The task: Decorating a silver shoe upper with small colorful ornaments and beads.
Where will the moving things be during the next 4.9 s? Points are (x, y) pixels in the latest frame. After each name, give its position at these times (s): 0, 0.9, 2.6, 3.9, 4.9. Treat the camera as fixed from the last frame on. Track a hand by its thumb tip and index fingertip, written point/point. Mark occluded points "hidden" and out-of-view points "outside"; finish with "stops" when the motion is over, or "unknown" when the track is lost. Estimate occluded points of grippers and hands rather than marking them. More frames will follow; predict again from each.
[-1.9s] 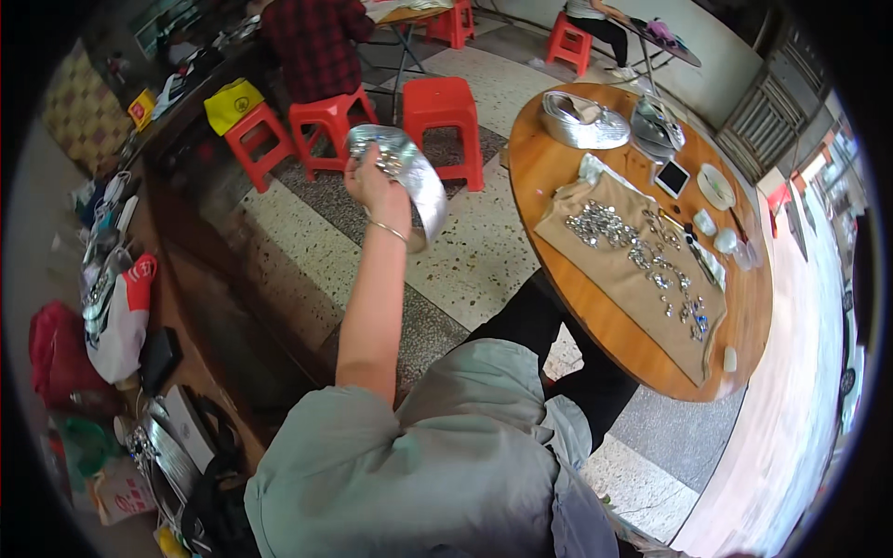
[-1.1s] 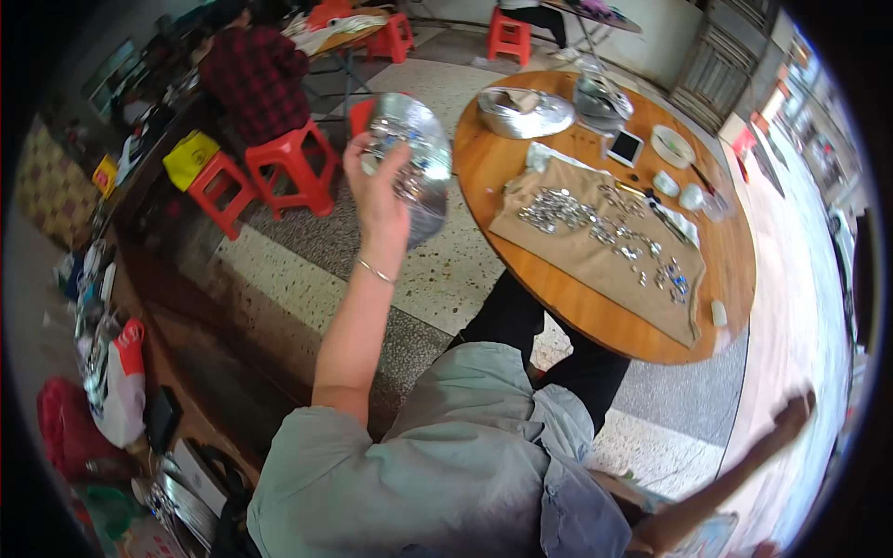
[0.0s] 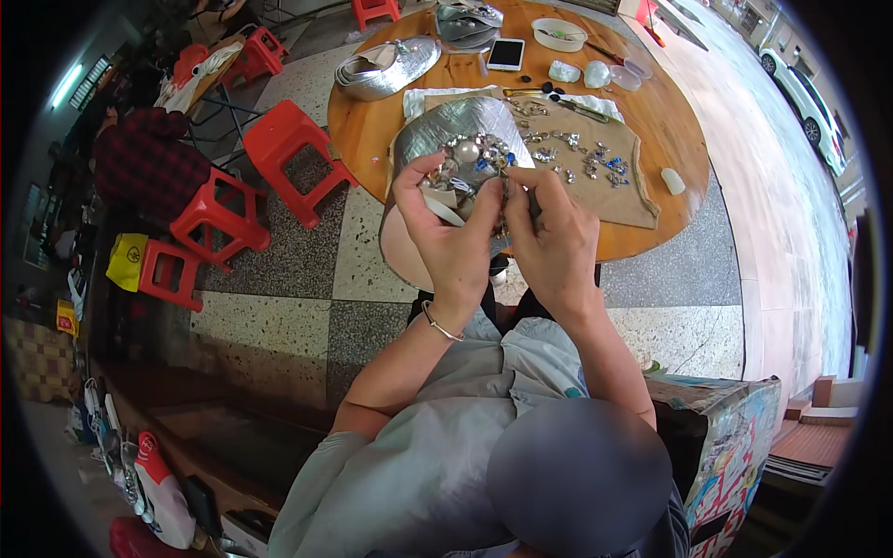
beaded silver shoe upper: (463, 156) (562, 201) (212, 263) (497, 224) (494, 239)
left hand: (499, 187)/(445, 157) (554, 193)/(519, 157) (190, 251)/(178, 220) (495, 233)/(482, 190) (488, 240)/(487, 203)
right hand: (517, 188)/(518, 177) (574, 188)/(555, 173) (842, 293)/(844, 276) (518, 233)/(506, 222) (513, 245)/(505, 244)

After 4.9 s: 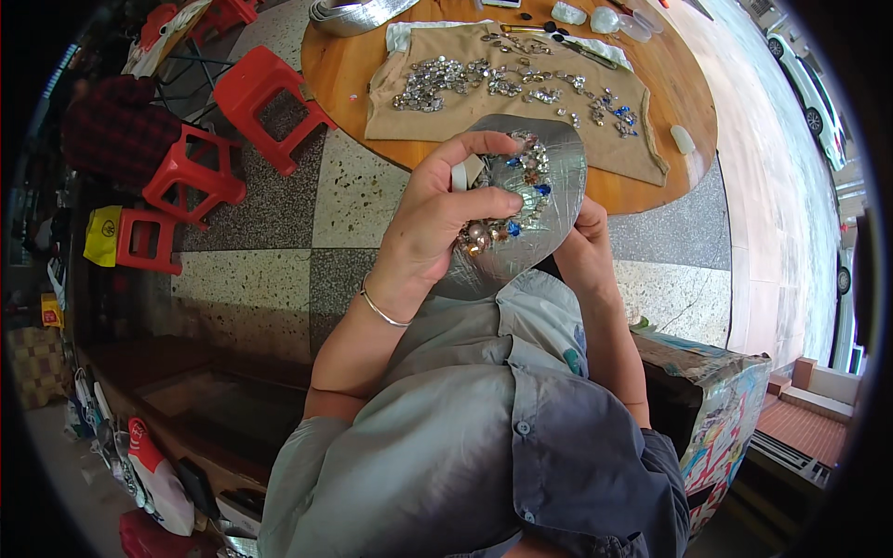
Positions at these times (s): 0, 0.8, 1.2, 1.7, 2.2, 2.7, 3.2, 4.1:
beaded silver shoe upper: (519, 198) (503, 172) (217, 180) (163, 263) (362, 96) (359, 94) (384, 186) (421, 188)
sewing needle with thread: hidden (523, 187) hidden hidden hidden hidden (397, 150) hidden
small rhinestone ornament: hidden hidden hidden hidden hidden (459, 0) (392, 150) hidden
left hand: (517, 201)/(514, 147) (524, 196)/(525, 146) (215, 165)/(194, 144) (155, 239)/(146, 229) (335, 78)/(363, 83) (358, 82)/(367, 82) (383, 158)/(406, 143) (431, 179)/(444, 168)
right hand: (540, 206)/(529, 203) (565, 187)/(552, 177) (794, 237)/(792, 218) (802, 265)/(803, 249) outside outside (419, 159)/(416, 140) (448, 158)/(442, 145)

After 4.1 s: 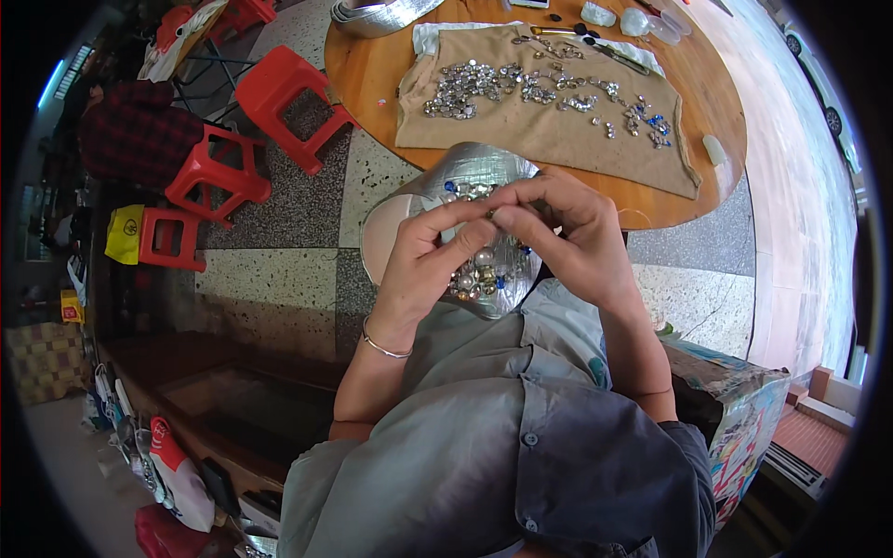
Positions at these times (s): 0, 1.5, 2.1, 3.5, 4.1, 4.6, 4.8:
beaded silver shoe upper: (477, 237) (521, 234) (500, 199) (490, 183) (512, 176) (522, 175) (524, 174)
small rhinestone ornament: hidden (512, 201) (532, 213) hidden hidden hidden hidden
left hand: (489, 229)/(500, 214) (496, 206)/(513, 192) (520, 219)/(525, 204) (506, 210)/(477, 150) (537, 218)/(503, 136) (546, 218)/(511, 135) (547, 218)/(516, 139)
right hand: (510, 213)/(503, 197) (558, 222)/(549, 195) (555, 226)/(552, 199) (559, 217)/(559, 212) (557, 224)/(557, 212) (564, 223)/(565, 211) (565, 223)/(568, 211)

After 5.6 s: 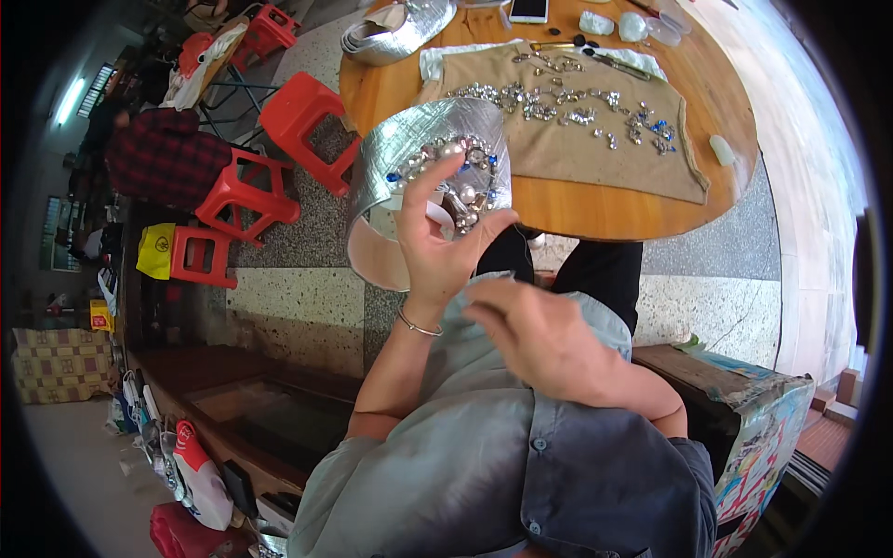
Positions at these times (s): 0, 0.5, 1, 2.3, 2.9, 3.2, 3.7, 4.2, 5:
beaded silver shoe upper: (449, 173) (499, 211) (482, 209) (377, 211) (398, 213) (398, 211) (406, 211) (398, 208) (450, 207)
left hand: (492, 200)/(460, 162) (413, 217)/(467, 206) (393, 244)/(462, 246) (288, 197)/(345, 203) (392, 208)/(388, 193) (396, 208)/(387, 187) (404, 211)/(391, 186) (399, 204)/(378, 179) (462, 220)/(435, 185)
right hand: (487, 306)/(494, 285) (540, 236)/(527, 228) (582, 149)/(560, 126) (506, 204)/(494, 192) (743, 174)/(738, 183) (782, 215)/(777, 224) (803, 231)/(798, 240) (813, 253)/(808, 255) (684, 211)/(676, 200)

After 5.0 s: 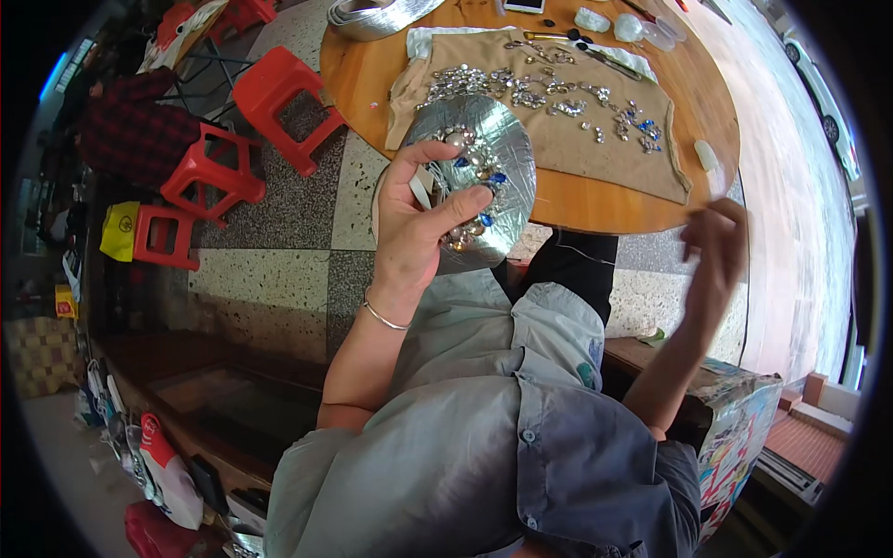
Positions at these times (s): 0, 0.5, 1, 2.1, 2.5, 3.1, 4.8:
beaded silver shoe upper: (474, 179) (530, 174) (558, 189) (549, 199) (557, 196) (557, 214) (252, 167)
left hand: (488, 196)/(457, 153) (545, 217)/(505, 161) (567, 227)/(535, 166) (553, 224)/(532, 173) (557, 226)/(535, 168) (567, 228)/(551, 180) (268, 189)/(246, 156)
right hand: (710, 213)/(703, 202) (571, 210)/(555, 202) (586, 217)/(571, 206) (570, 220)/(556, 207) (583, 222)/(567, 206) (580, 226)/(577, 212) (829, 283)/(829, 267)

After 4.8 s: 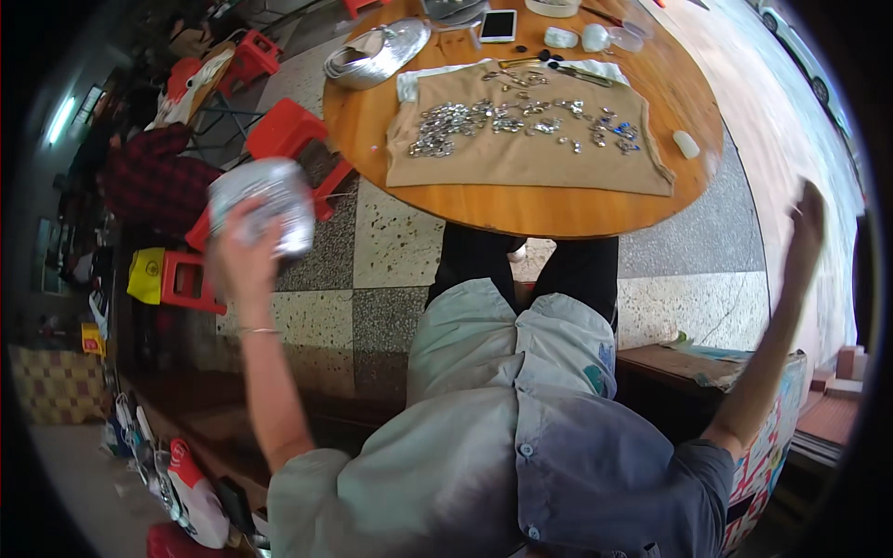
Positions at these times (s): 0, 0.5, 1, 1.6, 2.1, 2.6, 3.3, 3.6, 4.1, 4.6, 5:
beaded silver shoe upper: (265, 209) (451, 186) (456, 193) (466, 193) (483, 198) (517, 223) (535, 220) (529, 221) stops
sewing needle with thread: hidden (489, 214) (496, 224) (505, 222) (519, 222) (527, 216) (544, 212) (539, 213) stops
left hand: (277, 223)/(261, 202) (473, 234)/(435, 172) (477, 249)/(440, 188) (488, 246)/(452, 186) (500, 242)/(474, 184) (502, 219)/(504, 175) (520, 217)/(527, 178) (513, 221)/(521, 180) (512, 221)/(516, 179) (515, 224)/(516, 183) (521, 225)/(521, 187)
right hand: (807, 214)/(804, 198) (539, 226)/(508, 209) (543, 248)/(510, 222) (549, 245)/(525, 220) (560, 253)/(535, 227) (565, 228)/(545, 212) (581, 225)/(563, 208) (571, 221)/(555, 209) stops

